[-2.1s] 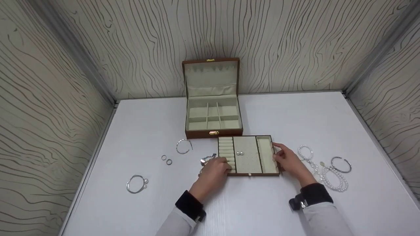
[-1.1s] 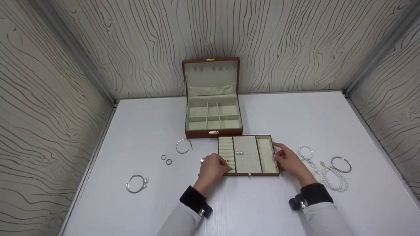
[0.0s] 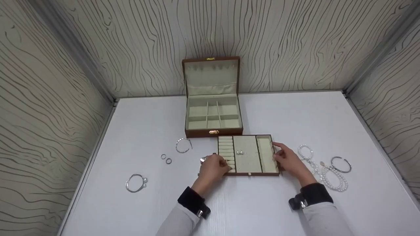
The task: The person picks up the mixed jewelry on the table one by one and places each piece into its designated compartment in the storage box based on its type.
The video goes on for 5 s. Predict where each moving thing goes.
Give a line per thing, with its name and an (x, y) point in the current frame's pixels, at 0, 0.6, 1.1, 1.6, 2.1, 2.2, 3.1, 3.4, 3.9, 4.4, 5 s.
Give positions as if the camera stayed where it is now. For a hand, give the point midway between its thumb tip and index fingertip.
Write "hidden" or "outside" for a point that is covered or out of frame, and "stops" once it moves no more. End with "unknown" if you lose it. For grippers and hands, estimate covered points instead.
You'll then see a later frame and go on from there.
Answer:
dark metal ring with small stone: (169, 161) (169, 161) (169, 161) (169, 161) (168, 161) (168, 161) (171, 155) (176, 151) (197, 151) (215, 154) (224, 153)
left hand: (234, 173) (224, 169) (185, 160) (176, 165) (176, 166) (176, 167) (178, 161) (184, 156) (202, 155) (221, 158) (229, 157)

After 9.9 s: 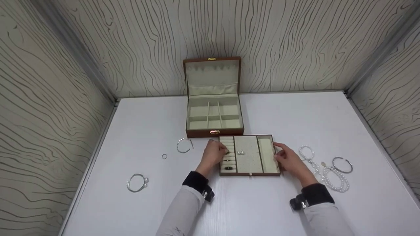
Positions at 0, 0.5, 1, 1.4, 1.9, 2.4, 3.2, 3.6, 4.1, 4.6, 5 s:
left hand: (232, 156) (233, 158) (232, 156) (232, 157) (232, 158) (231, 158) (230, 159) (226, 157) (194, 155) (172, 159) (170, 162)

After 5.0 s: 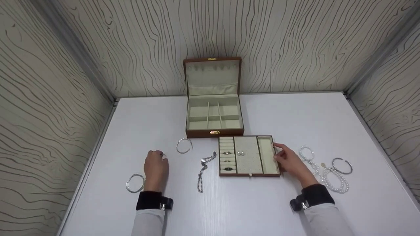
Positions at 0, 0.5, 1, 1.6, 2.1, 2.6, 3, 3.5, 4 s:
thin silver ring: (164, 156) (165, 159) (167, 159) (190, 156) (210, 158) (214, 162) (216, 160) (223, 162) (228, 162)
left hand: (169, 162) (171, 164) (173, 165) (198, 161) (215, 164) (220, 169) (222, 167) (229, 168) (233, 169)

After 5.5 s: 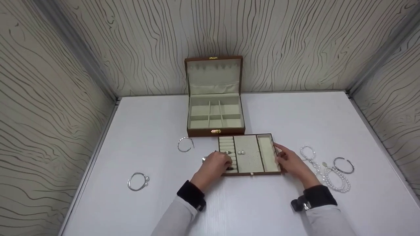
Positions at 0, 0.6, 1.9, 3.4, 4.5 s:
thin silver ring: (230, 163) (228, 161) (228, 160) (258, 151) (258, 151)
left hand: (236, 171) (234, 170) (233, 169) (225, 168) (226, 173)

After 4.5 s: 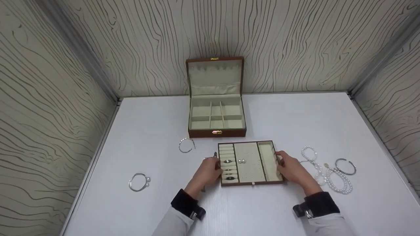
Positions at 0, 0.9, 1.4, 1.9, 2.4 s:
brown jewelry tray with cream lining: (249, 162) (276, 157) (283, 149) (282, 142) (282, 142)
left hand: (227, 174) (236, 175) (235, 168) (211, 147) (197, 138)
right hand: (282, 165) (308, 159) (315, 153) (314, 147) (313, 145)

